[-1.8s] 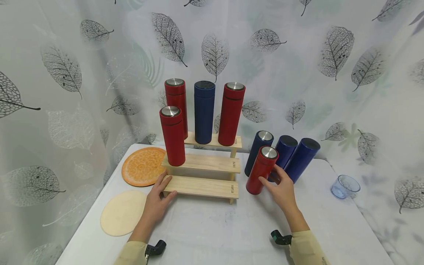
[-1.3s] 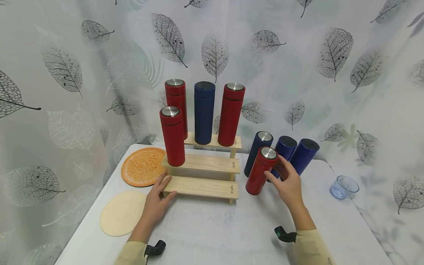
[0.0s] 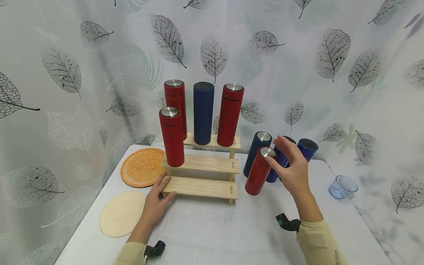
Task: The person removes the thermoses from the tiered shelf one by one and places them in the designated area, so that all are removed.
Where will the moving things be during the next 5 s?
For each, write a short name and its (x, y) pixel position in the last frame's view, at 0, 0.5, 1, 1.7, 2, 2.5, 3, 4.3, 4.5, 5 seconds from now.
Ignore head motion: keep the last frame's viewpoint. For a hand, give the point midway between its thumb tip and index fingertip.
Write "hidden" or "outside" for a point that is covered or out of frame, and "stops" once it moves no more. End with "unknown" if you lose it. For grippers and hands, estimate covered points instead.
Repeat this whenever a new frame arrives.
right hand: (274, 147) (266, 144) (253, 145) (233, 147) (228, 146) (219, 144) (211, 143) (189, 140) (186, 140) (182, 141)

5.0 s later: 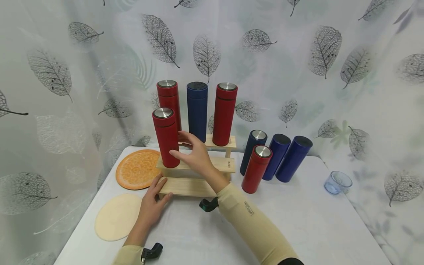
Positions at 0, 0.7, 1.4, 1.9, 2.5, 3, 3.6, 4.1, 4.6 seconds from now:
red thermos with silver lid: (167, 138) (167, 138) (167, 138) (167, 138) (170, 138) (175, 140) (180, 141) (185, 142) (191, 143)
right hand: (176, 141) (171, 139) (170, 137) (170, 137) (173, 137) (177, 139) (182, 141) (188, 143) (193, 143)

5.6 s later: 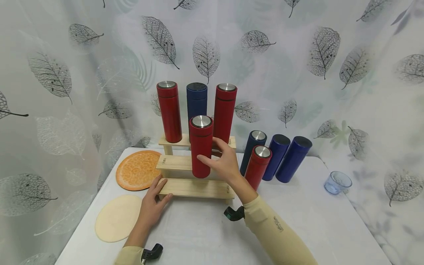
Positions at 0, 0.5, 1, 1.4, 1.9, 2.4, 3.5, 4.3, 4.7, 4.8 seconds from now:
red thermos with silver lid: (201, 146) (206, 147) (213, 148) (219, 151) (226, 152) (232, 154) (248, 163) (259, 167) (267, 168) (268, 168)
right hand: (204, 147) (209, 147) (215, 149) (221, 151) (228, 153) (235, 156) (250, 165) (262, 168) (270, 169) (272, 170)

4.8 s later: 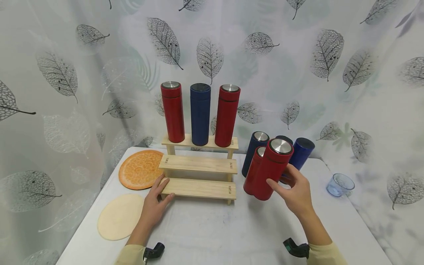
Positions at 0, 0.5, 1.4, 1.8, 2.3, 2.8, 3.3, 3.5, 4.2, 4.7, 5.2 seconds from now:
red thermos with silver lid: (271, 169) (280, 171) (290, 169) (289, 170) (285, 172) (284, 175) (284, 175) stops
right hand: (274, 171) (282, 172) (292, 169) (291, 169) (288, 171) (287, 174) stops

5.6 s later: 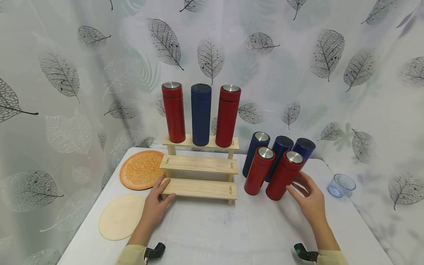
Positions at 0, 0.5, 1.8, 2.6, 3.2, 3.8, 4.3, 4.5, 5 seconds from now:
right hand: (294, 178) (300, 180) (282, 157) (266, 144) (257, 137) (248, 128) (243, 123) (240, 120) (236, 117)

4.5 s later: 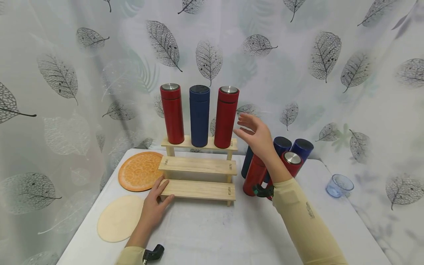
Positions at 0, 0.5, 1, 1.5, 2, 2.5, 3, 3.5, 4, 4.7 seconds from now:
red thermos with silver lid: (226, 117) (226, 117) (226, 117) (225, 117) (226, 118) (226, 118) (228, 119) (230, 122) (231, 124) (234, 132)
right hand: (239, 121) (234, 118) (229, 117) (227, 117) (228, 117) (227, 118) (230, 119) (231, 122) (233, 124) (235, 133)

